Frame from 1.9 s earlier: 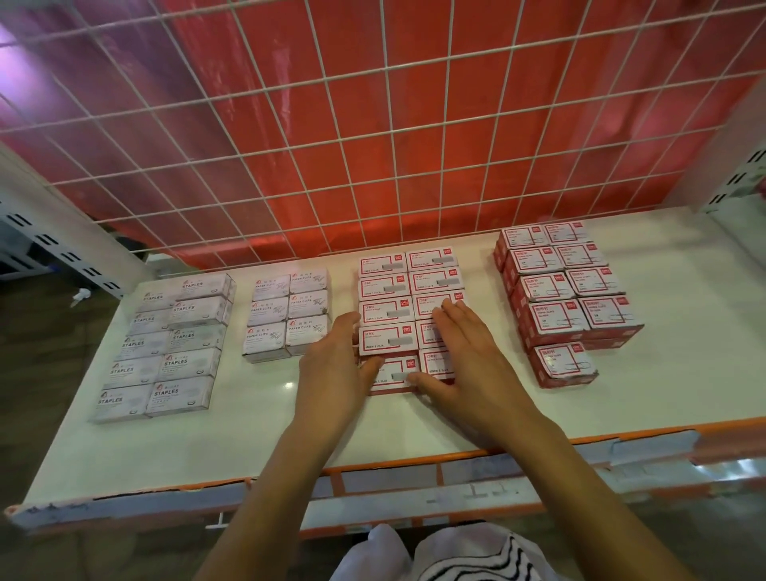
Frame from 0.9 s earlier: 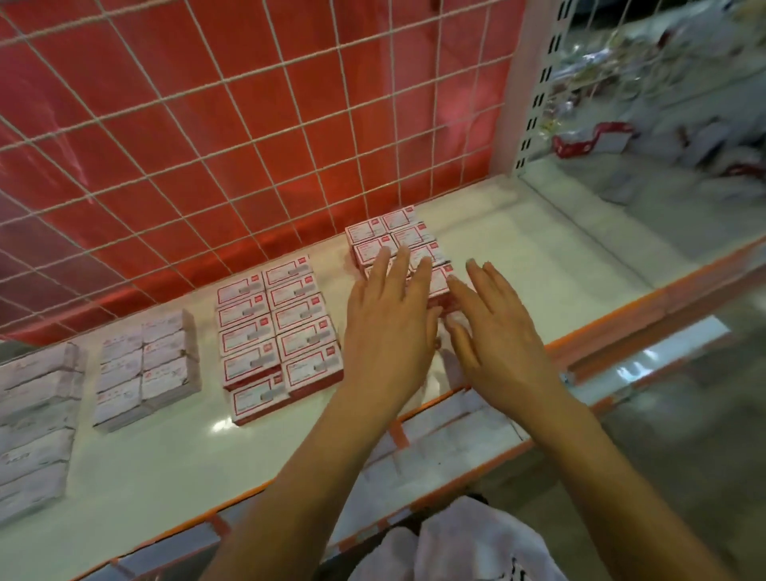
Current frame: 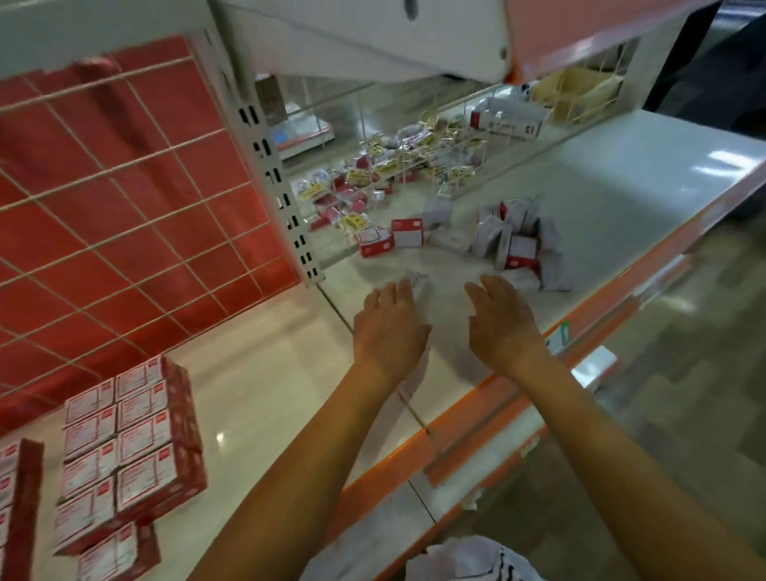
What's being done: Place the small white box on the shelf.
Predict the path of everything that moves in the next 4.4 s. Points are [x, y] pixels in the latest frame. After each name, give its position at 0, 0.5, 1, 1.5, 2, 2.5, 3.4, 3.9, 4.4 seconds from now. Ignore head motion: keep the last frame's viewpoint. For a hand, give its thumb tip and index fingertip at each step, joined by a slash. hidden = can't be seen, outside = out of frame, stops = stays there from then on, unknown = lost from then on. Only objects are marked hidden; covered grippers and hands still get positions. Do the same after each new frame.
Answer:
white staples box: [418, 285] [409, 293] [426, 323] [418, 339] [387, 353] [304, 390] outside outside outside
white staples box: [521, 279] [492, 286] [456, 296] [458, 328] [438, 347] [365, 379] outside outside outside
left hand: [429, 321]/[402, 275] [434, 307]/[394, 288] [410, 339]/[428, 297] [407, 351]/[403, 322] [386, 365]/[374, 353] [305, 398]/[287, 402] outside outside outside
right hand: [476, 313]/[469, 274] [502, 296]/[495, 276] [466, 291]/[457, 297] [473, 307]/[449, 292] [441, 352]/[427, 320] [378, 373]/[356, 351] outside outside outside

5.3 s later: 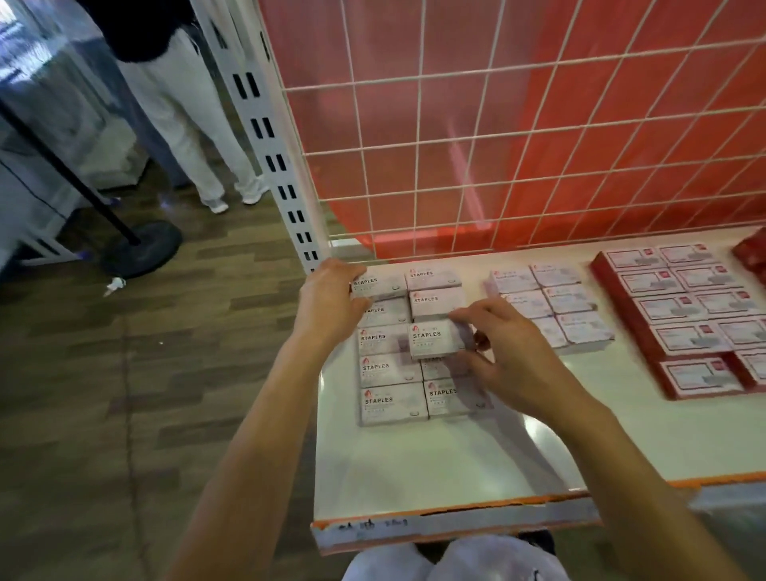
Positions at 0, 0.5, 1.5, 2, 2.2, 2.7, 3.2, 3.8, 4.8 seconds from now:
white staples box: [439, 338] [424, 332] [373, 308] [377, 307] [378, 307] [390, 306] [392, 305] [394, 304] [401, 311]
left hand: [367, 295]/[364, 269] [373, 292]/[368, 266] [366, 324]/[363, 283] [370, 322]/[355, 279] [377, 320]/[355, 265] [415, 326]/[395, 251] [420, 326]/[397, 261] [421, 324]/[399, 262] [436, 324]/[408, 256]
right hand: [453, 348]/[448, 305] [444, 341]/[436, 300] [407, 306]/[403, 270] [429, 312]/[438, 260] [420, 315]/[434, 255] [431, 314]/[419, 251] [425, 318]/[417, 262] [426, 322]/[416, 259] [433, 314]/[429, 243]

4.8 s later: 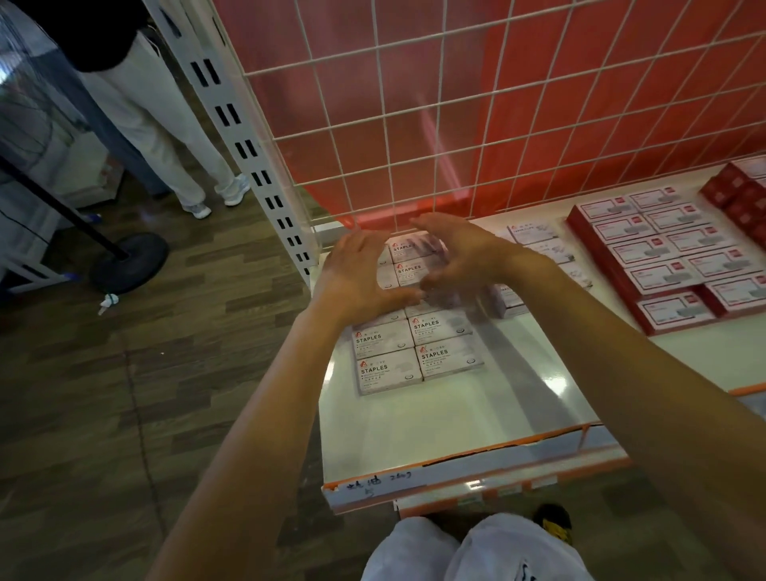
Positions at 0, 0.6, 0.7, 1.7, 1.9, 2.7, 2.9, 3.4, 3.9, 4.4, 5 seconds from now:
left hand: [423, 292]/[389, 231] [683, 265]/[677, 210] outside/[765, 210] outside outside outside outside outside outside outside outside
right hand: [418, 283]/[408, 216] [681, 273]/[687, 205] [761, 279]/outside outside outside outside outside outside outside outside outside

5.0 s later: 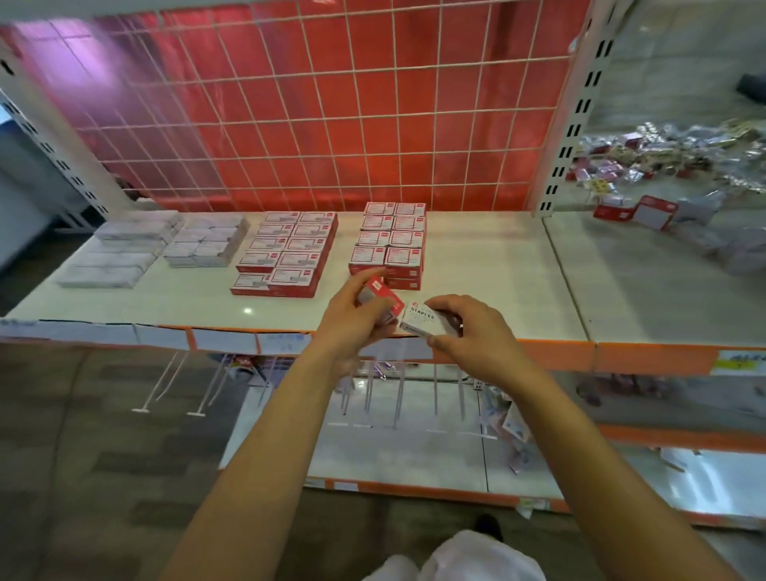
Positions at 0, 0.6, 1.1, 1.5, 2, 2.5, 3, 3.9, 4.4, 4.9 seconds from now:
small red box: [381, 300] [404, 294] stops
white staples box: [425, 321] [442, 290] [441, 284] [435, 277] [414, 302] [410, 278] [368, 261] [205, 243] [189, 257] [163, 257]
left hand: [392, 300]/[387, 271] [405, 302]/[403, 270] [399, 308]/[391, 295] [391, 311]/[384, 291] [379, 309]/[372, 287] [385, 305]/[377, 278] [354, 272]/[348, 247] [192, 254]/[194, 229] [178, 266]/[180, 240] [153, 268]/[159, 244]
right hand: [428, 335]/[424, 296] [443, 303]/[438, 270] [443, 294]/[438, 262] [435, 286]/[430, 256] [417, 316]/[407, 279] [410, 286]/[406, 253] [387, 273]/[373, 238] [216, 259]/[218, 226] [198, 268]/[206, 239] [175, 264]/[184, 237]

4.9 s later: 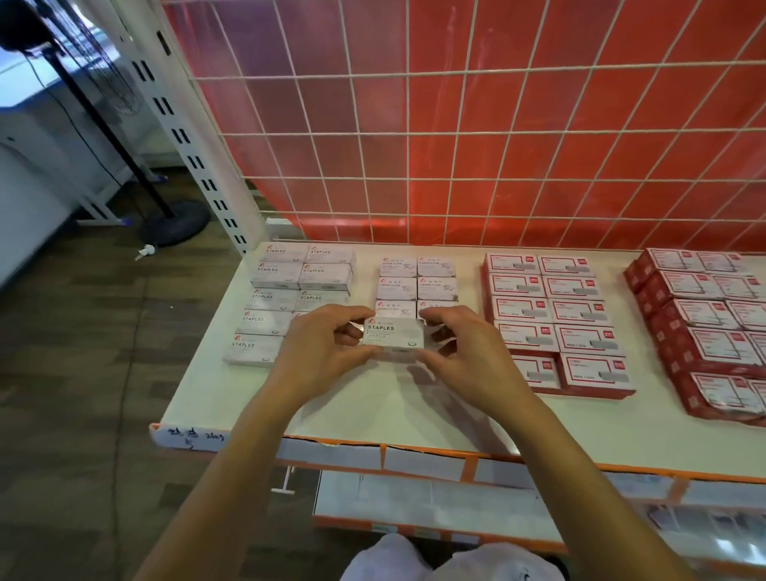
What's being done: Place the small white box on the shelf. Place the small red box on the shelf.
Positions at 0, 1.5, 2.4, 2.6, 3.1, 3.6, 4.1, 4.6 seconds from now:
white staples box: [393, 333] [320, 295] stops
left hand: [378, 348]/[374, 309] [300, 318]/[289, 301] [475, 288]/[473, 256] [585, 287]/[584, 250] outside outside outside outside
right hand: [416, 345]/[416, 302] [331, 301]/[342, 280] [495, 285]/[497, 265] [603, 289]/[599, 263] outside outside outside outside

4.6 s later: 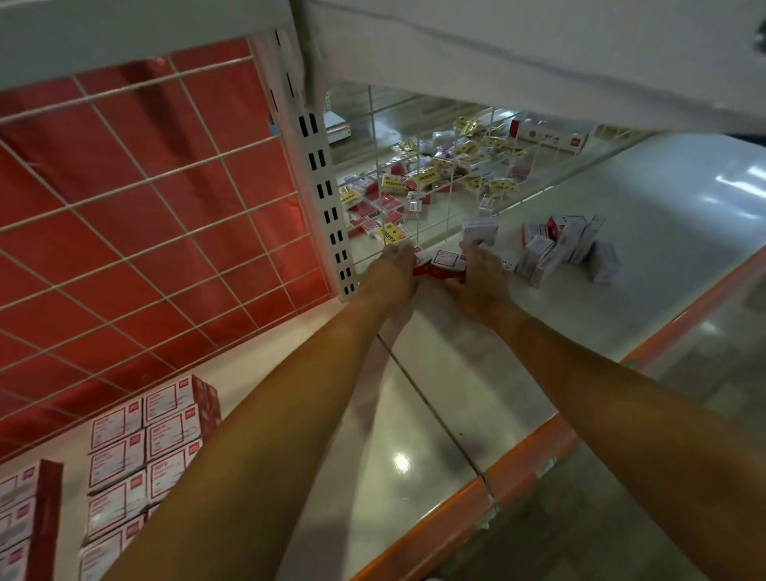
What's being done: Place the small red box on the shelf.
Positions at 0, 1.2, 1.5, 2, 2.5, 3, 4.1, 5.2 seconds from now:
small red box: [420, 262] [295, 400] [184, 487] outside outside outside outside outside
small red box: [449, 265] [356, 384] [259, 460] [206, 549] [198, 564] [190, 570] [201, 558] [186, 578]
left hand: [415, 273]/[408, 257] [291, 430]/[284, 375] [169, 527]/[164, 452] outside/[101, 553] outside outside/[85, 571] outside/[34, 533] [386, 498]/[354, 424]
right hand: [444, 278]/[462, 247] [364, 411]/[352, 357] [265, 490]/[250, 428] outside/[192, 517] outside/[195, 526] outside/[193, 533] [206, 568]/[214, 518] [392, 507]/[401, 424]

